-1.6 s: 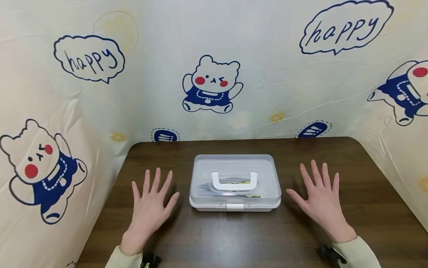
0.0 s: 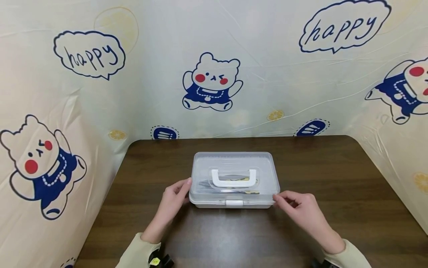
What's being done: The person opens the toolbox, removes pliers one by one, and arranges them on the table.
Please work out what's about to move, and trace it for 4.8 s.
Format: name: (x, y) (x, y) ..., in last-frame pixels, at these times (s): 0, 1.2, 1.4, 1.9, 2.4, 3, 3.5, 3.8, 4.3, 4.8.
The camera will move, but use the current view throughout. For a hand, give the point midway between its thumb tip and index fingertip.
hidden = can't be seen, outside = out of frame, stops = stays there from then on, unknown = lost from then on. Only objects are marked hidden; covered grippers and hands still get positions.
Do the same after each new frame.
right hand: (269, 201) (235, 206) (235, 206) (234, 207) (233, 208) (234, 220) (235, 221) (236, 219) (238, 218) (238, 214)

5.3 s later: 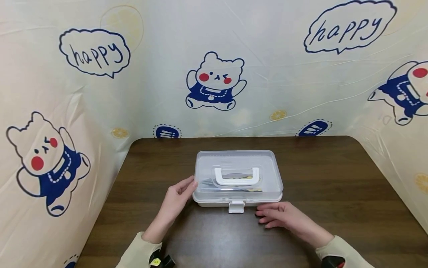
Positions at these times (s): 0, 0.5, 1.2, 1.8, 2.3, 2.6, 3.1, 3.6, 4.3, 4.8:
left hand: (190, 180) (192, 187) (192, 189) (192, 190) (191, 190) (189, 185) (188, 174) (189, 158) (187, 143) (190, 140)
right hand: (254, 211) (275, 200) (271, 189) (272, 192) (275, 192) (277, 187) (280, 176) (281, 159) (281, 143) (276, 138)

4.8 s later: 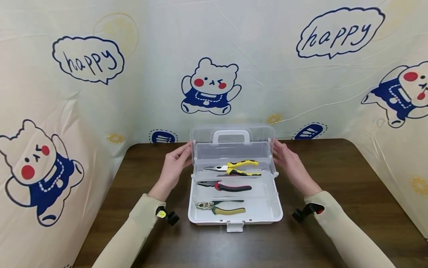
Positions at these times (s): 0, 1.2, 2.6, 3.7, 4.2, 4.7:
yellow and black needle-nose pliers: (233, 168) (233, 168) (233, 168) (233, 168) (233, 151) (242, 148)
left hand: (186, 145) (190, 157) (187, 193) stops
right hand: (271, 142) (265, 147) (270, 164) (237, 145) (227, 148) (225, 149)

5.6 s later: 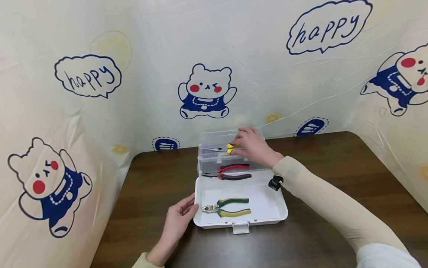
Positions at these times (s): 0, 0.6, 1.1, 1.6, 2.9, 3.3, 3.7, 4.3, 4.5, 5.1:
yellow and black needle-nose pliers: (232, 149) (245, 138) (273, 145) (311, 156) (344, 171) stops
right hand: (225, 150) (239, 140) (269, 149) (307, 159) (342, 172) (342, 171) (343, 171) (323, 160) (311, 158) (274, 158)

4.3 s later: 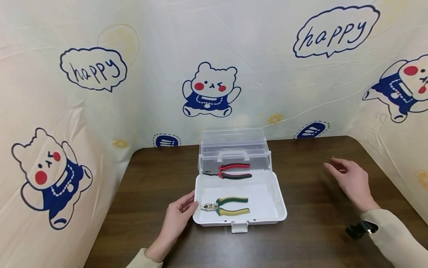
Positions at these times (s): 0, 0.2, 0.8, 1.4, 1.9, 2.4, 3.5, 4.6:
red and black pliers: (227, 172) (227, 172) (227, 172) (227, 172) (227, 173) (227, 173) (237, 169) (305, 159)
right hand: (323, 163) (312, 161) (276, 159) (238, 170) (226, 172) (226, 174) (236, 170) (305, 165)

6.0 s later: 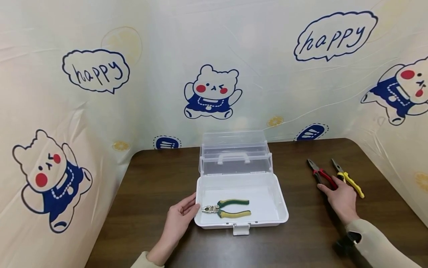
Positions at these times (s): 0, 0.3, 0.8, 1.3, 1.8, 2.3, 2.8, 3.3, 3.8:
right hand: (321, 181) (321, 182) (322, 184) (323, 184) (314, 173) (287, 174) (256, 189) (237, 207) (227, 210)

